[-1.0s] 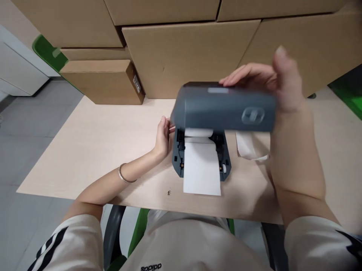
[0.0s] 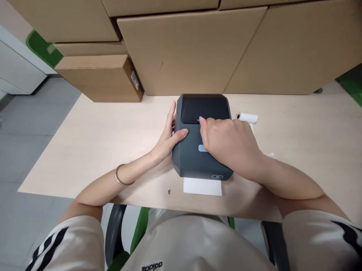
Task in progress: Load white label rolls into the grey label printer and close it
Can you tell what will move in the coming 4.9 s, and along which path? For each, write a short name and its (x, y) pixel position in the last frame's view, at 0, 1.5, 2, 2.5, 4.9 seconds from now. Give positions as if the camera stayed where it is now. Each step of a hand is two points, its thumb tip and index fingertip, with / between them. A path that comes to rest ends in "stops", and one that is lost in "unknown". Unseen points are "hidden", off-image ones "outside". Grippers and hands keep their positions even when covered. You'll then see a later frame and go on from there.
grey label printer's hinged lid: (204, 135) (204, 136) (204, 136) (204, 136) (216, 38)
left hand: (187, 128)/(175, 100) (171, 120)/(178, 111) unknown

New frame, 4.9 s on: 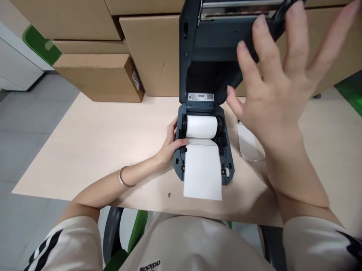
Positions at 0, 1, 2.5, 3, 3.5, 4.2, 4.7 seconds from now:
large white label roll: (202, 126) (202, 127) (235, 118) stops
small white paper roll: (250, 121) (250, 121) (250, 121) (260, 112) (266, 110) (196, 122) (195, 123)
left hand: (188, 140)/(181, 117) (182, 135)/(185, 119) stops
right hand: (226, 91)/(218, 58) (200, 135)/(197, 122) (238, 116)/(235, 104) (258, 115)/(262, 111) (242, 119)/(236, 106) (198, 121)/(191, 116) (205, 171)/(188, 158)

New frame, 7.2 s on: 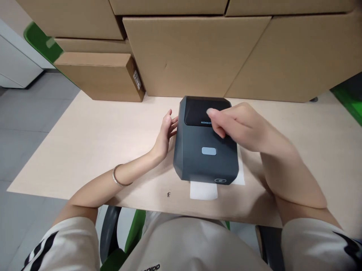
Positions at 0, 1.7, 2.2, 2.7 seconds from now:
grey label printer's hinged lid: (207, 139) (207, 139) (216, 101) (228, 50)
left hand: (166, 112)/(173, 106) (176, 125)/(182, 115) unknown
right hand: (205, 111)/(227, 137) (215, 162)/(224, 171) unknown

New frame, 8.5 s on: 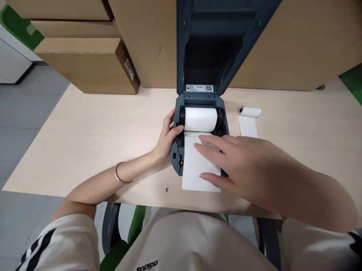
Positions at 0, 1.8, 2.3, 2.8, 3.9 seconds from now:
grey label printer's hinged lid: (218, 36) (239, 43) (209, 127) (205, 133) (203, 134)
left hand: (183, 124)/(179, 108) (167, 115)/(177, 107) (170, 116)/(172, 98) (184, 129)/(173, 98) (186, 129)/(179, 94)
right hand: (203, 166)/(201, 150) (290, 29)/(233, 56) (229, 106)/(234, 123) (235, 122)/(228, 134) (208, 96)/(217, 120)

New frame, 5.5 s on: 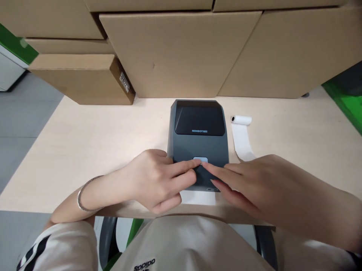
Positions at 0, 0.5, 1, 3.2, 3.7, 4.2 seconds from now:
grey label printer's hinged lid: (199, 146) (199, 146) (199, 146) (219, 117) (221, 108) (227, 63)
left hand: (178, 184)/(186, 183) (181, 187)/(190, 184) (183, 185)/(203, 157) (173, 154)/(195, 117) (162, 127)/(160, 126) (166, 124)/(169, 93)

